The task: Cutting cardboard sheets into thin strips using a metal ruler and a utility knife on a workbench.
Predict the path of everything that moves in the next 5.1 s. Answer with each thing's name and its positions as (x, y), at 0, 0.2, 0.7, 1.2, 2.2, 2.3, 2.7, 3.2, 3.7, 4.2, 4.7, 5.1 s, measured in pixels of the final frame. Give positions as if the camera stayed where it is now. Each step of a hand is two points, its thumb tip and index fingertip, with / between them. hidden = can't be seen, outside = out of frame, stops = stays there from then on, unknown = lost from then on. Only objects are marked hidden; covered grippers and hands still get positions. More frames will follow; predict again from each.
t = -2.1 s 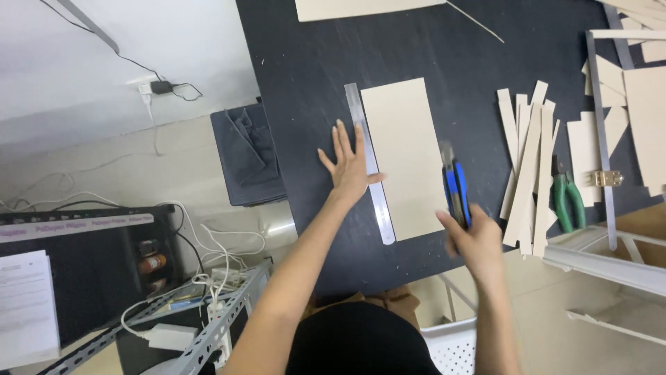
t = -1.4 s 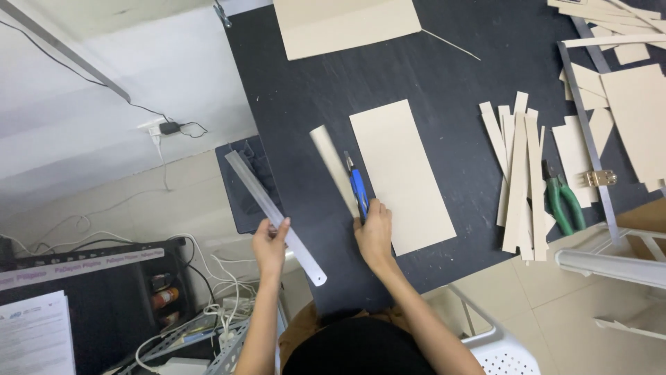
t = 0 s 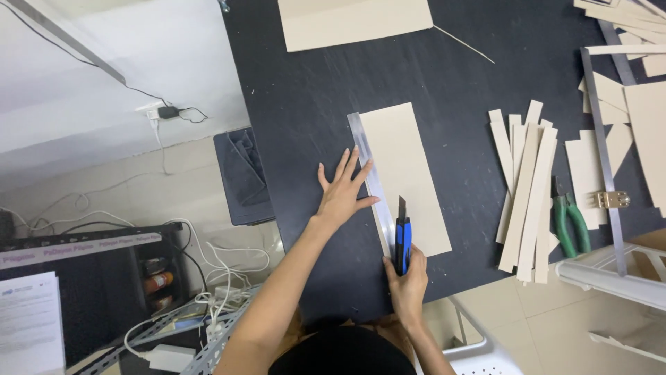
blue and black utility knife: (403, 239) (402, 241) (403, 241) (404, 244) (405, 237) (408, 216) (368, 140) (387, 198) (406, 217) (367, 130) (418, 297) (371, 133)
left hand: (377, 199)/(372, 162) (375, 200)/(371, 163) (373, 198)/(369, 162) (376, 200)/(368, 163) (380, 219)/(367, 165) stops
right hand: (386, 259)/(404, 246) (386, 261)/(403, 249) (387, 259)/(402, 250) (389, 264)/(403, 260) (389, 266)/(403, 259) (387, 244)/(401, 234) (371, 163)/(370, 134) (393, 224)/(388, 192) (411, 239)/(405, 208) (358, 157)/(367, 128) (442, 326)/(424, 291) (372, 156)/(372, 129)

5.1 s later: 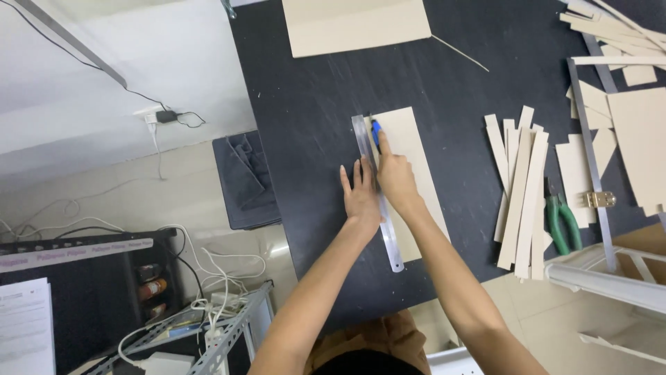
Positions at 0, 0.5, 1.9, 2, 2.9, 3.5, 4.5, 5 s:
metal ruler: (378, 194) (379, 193) (258, 240) (255, 238) (395, 192) (393, 191) (391, 187) (392, 185)
blue and black utility knife: (378, 135) (390, 187) (374, 200) (377, 199) (463, 221) (420, 239) (419, 241) (421, 232)
thin cardboard strip: hidden hidden (369, 188) (368, 188) (534, 202) stops
left hand: (381, 221)/(370, 168) (381, 220)/(371, 169) (266, 248)/(268, 248) (262, 247)/(267, 247) (402, 209)/(384, 187) (394, 198)/(392, 158) (389, 197)/(386, 158) (392, 206)/(383, 152)
right hand: (379, 158)/(379, 132) (397, 209)/(392, 185) (381, 233)/(388, 221) (375, 233)/(385, 220) (438, 243)/(456, 236) (405, 254)/(419, 251) (403, 257)/(419, 262) (403, 253)/(417, 250)

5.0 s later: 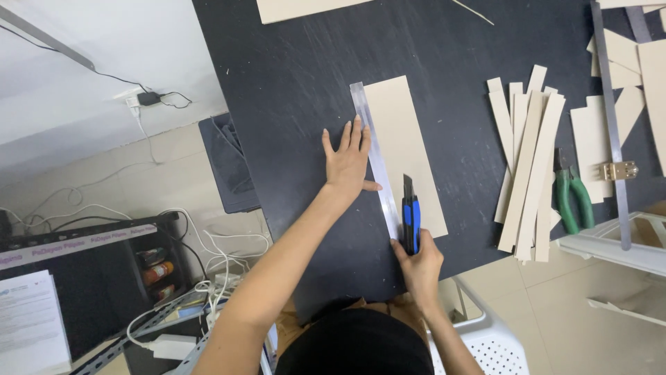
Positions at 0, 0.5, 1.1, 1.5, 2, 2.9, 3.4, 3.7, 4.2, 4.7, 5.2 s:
metal ruler: (379, 168) (380, 172) (380, 170) (381, 169) (380, 172) (380, 172) (379, 171) (380, 172) (364, 183) (262, 219) (341, 194)
blue and black utility knife: (411, 218) (376, 118) (374, 108) (420, 266) (380, 113) (406, 185) (374, 107) (407, 221) (412, 178) (370, 182) (532, 194)
thin cardboard strip: hidden hidden hidden hidden hidden hidden hidden hidden (382, 177) (372, 178) (485, 181)
left hand: (380, 191)/(368, 131) (374, 180)/(368, 133) (378, 192)/(368, 131) (381, 192)/(368, 128) (378, 190)/(368, 130) (376, 191)/(368, 133) (375, 191)/(367, 131) (379, 192)/(368, 133) (376, 194)/(336, 148) (270, 215)/(257, 216) (342, 195)/(337, 186)
right hand: (392, 241)/(407, 238) (379, 141)/(377, 113) (379, 132)/(374, 104) (444, 313)/(422, 265) (384, 134)/(382, 106) (406, 204)/(398, 177) (368, 132)/(373, 104) (421, 253)/(409, 223) (395, 211)/(410, 201) (376, 221)/(383, 204) (486, 222)/(509, 210)

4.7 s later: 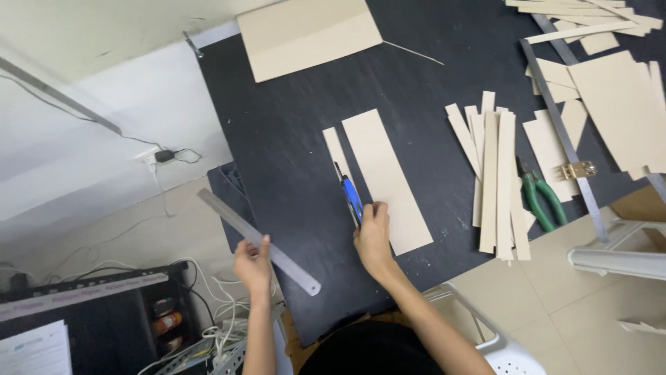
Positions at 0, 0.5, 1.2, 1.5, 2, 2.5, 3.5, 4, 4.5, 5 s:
metal ruler: (259, 242) (327, 211) (372, 186) stops
blue and black utility knife: (351, 196) (489, 188) (397, 225) (402, 233) (402, 233) (402, 231) (389, 186) (358, 132) (406, 236) (369, 138)
thin cardboard strip: (352, 192) (447, 182) (493, 185) stops
left hand: (266, 237)/(254, 240) (328, 211)/(323, 204) (379, 189)/(370, 153) (374, 191)/(362, 158) (371, 196)/(364, 158) (371, 197)/(363, 159) (377, 211)/(358, 159) stops
right hand: (360, 231)/(364, 214) (454, 219)/(473, 206) (388, 245)/(402, 228) (394, 251)/(404, 238) (393, 252)/(403, 242) (393, 252)/(402, 246) (385, 207)/(394, 197) (363, 150)/(356, 127) (416, 264)/(401, 231) (376, 160)/(371, 134)

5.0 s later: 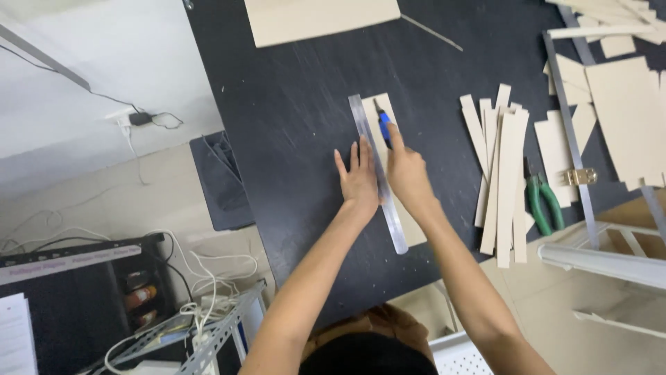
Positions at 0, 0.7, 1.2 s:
blue and black utility knife: (386, 128) (418, 255) (375, 114)
right hand: (391, 154)/(388, 125) (432, 291)/(419, 255) (378, 135)/(375, 109)

